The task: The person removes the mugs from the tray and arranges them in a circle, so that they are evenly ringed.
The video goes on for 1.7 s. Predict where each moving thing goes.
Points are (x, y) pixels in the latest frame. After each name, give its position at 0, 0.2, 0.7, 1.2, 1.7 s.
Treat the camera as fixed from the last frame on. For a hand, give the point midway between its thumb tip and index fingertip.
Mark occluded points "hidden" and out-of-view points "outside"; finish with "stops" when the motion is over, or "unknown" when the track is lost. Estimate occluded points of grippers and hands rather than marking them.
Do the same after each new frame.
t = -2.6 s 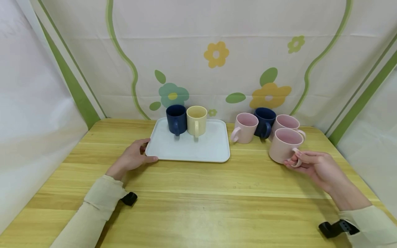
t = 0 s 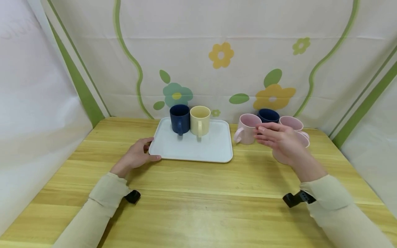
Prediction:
right hand: (259, 129) (247, 126) (226, 124) (212, 127) (203, 128)

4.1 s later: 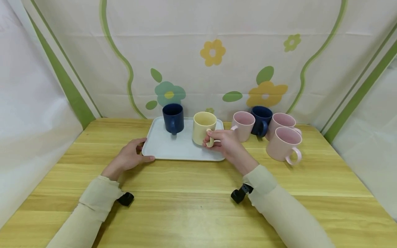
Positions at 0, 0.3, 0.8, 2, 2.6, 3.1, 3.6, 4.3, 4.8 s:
pale yellow mug: (204, 128) (210, 130) (220, 130) (250, 143) stops
right hand: (206, 134) (214, 137) (226, 140) (255, 152) (257, 152) (254, 152) (256, 152) (258, 137) (223, 127)

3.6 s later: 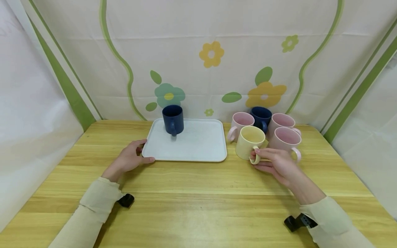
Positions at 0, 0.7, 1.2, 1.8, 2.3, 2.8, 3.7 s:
right hand: (255, 152) (257, 137) (222, 127) (189, 125) (183, 126) (180, 127) (172, 129)

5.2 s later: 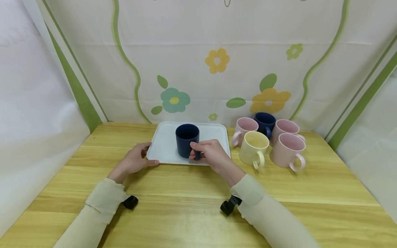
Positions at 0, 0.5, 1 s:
navy blue mug: (187, 141) (207, 138) (224, 136)
right hand: (190, 149) (211, 149) (229, 147)

